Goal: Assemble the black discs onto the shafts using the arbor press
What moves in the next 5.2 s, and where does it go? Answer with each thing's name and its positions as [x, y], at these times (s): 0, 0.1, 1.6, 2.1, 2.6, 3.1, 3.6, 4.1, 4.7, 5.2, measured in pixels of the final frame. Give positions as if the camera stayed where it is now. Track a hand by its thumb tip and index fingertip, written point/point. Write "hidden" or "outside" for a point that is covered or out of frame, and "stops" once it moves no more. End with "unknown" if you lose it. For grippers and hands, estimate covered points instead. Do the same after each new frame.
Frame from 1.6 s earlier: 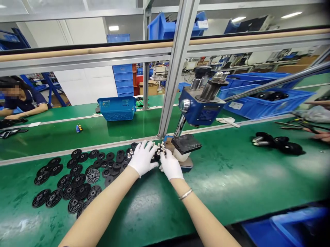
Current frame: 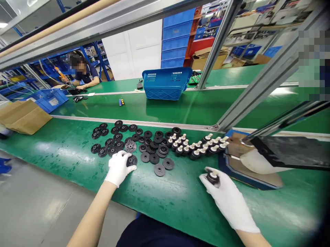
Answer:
black shaft with white tip: [213, 178] hidden [190, 188] [189, 186] [190, 191] [197, 190] [192, 199] [195, 196] [199, 194] [200, 196]
large black ribbed disc: [131, 162] [132, 161] [173, 167] [174, 168] [183, 171] [193, 181] [189, 194] [194, 191] [200, 188] [197, 187]
small dark grey disc: [159, 169] [159, 169] [159, 169] [159, 169] [159, 169] [159, 169] [159, 169] [159, 169] [161, 172] [160, 182]
left hand: [134, 166]/[131, 155] [135, 167]/[130, 155] [169, 157]/[177, 155] [171, 159]/[179, 156] [180, 165]/[185, 159] [195, 180]/[203, 171] [192, 215]/[200, 186] [216, 234]/[224, 206] [169, 176]/[165, 163] [169, 187]/[166, 175]

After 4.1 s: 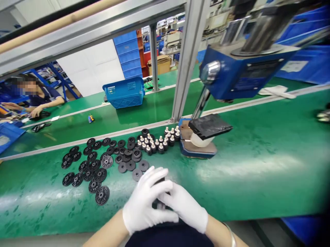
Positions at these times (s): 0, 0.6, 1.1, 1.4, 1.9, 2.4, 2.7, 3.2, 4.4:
black shaft with white tip: [159, 187] [163, 182] [166, 184] [166, 189] [167, 189] [166, 190] [163, 191] [152, 190] hidden
large black ribbed disc: [158, 182] [162, 178] [162, 178] [159, 183] [160, 184] [159, 183] [154, 186] [144, 184] [154, 183]
small dark grey disc: [137, 175] [138, 176] [140, 186] [135, 182] [132, 177] [132, 173] [132, 173] [136, 174] [153, 181]
left hand: [173, 212]/[173, 185] [142, 177]/[137, 166] [145, 187]/[141, 177] [141, 183]/[140, 175] [127, 166]/[137, 165] [127, 165]/[136, 163] [128, 165]/[136, 162] [129, 169]/[138, 162] [153, 181]/[158, 169]
right hand: [152, 189]/[151, 193] [158, 184]/[159, 191] [158, 186]/[160, 190] [157, 190]/[161, 195] [158, 190]/[164, 198] [158, 190]/[163, 197] [154, 193]/[157, 197] [145, 192]/[149, 192] [147, 184]/[146, 182]

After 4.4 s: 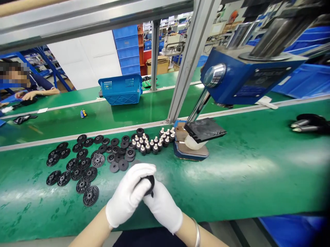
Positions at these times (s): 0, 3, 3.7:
black shaft with white tip: hidden [178, 187] [172, 192]
large black ribbed disc: [148, 185] [182, 192] [178, 193]
small dark grey disc: [146, 182] [179, 187] [175, 191]
left hand: [147, 183]/[153, 171] [189, 198]/[185, 173] [188, 197]/[188, 179]
right hand: [140, 186]/[139, 184] [169, 196]/[163, 182] [170, 200]/[163, 186]

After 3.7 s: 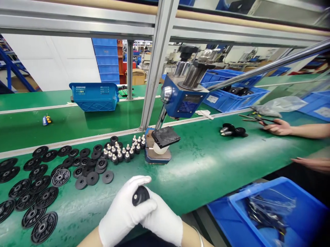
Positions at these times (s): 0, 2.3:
black shaft with white tip: [136, 198] [166, 131]
large black ribbed disc: [141, 197] [167, 137]
steel arbor press lever: [268, 67] [298, 137]
left hand: [149, 199]/[150, 181] [176, 138]/[170, 135]

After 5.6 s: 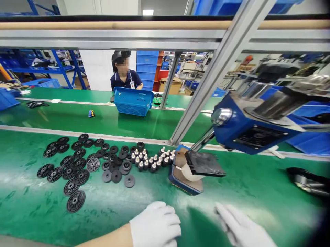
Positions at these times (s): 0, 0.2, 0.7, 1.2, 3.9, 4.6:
black shaft with white tip: hidden hidden hidden hidden [140, 188] [151, 207]
large black ribbed disc: [79, 164] [79, 164] [79, 164] [79, 164] [81, 146] [129, 185]
left hand: [177, 239]/[176, 232] [132, 176]/[138, 168] [134, 154]/[133, 153] [134, 156]/[133, 155] [86, 148]/[87, 143] [129, 183]/[133, 175]
right hand: [204, 205]/[205, 221] [158, 181]/[155, 184] [134, 154]/[132, 146] [135, 154]/[134, 148] [133, 190]/[133, 195] [145, 207]/[143, 213]

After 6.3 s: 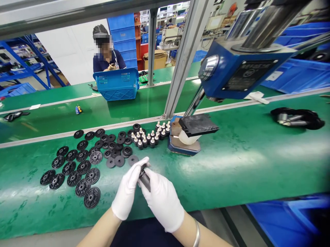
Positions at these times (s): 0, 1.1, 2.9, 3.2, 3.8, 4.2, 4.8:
black shaft with white tip: [145, 180] [153, 189] [166, 183] [159, 188] [147, 180] [147, 180] [149, 175]
large black ribbed disc: [143, 169] [154, 184] [160, 176] [150, 182] [140, 175] [141, 173] [144, 168]
small dark grey disc: [134, 161] [134, 161] [134, 169] [133, 166] [133, 167] [138, 167] [145, 164]
left hand: [137, 165]/[143, 157] [165, 205]/[167, 178] [129, 159]/[138, 156] [128, 158]/[137, 157] [128, 159]/[136, 156] [131, 163]/[140, 158] [140, 162]/[148, 159]
right hand: [142, 180]/[144, 170] [141, 183]/[141, 178] [157, 185]/[157, 186] [150, 190]/[150, 190] [142, 182]/[142, 178] [141, 181]/[142, 178] [142, 175]/[143, 174]

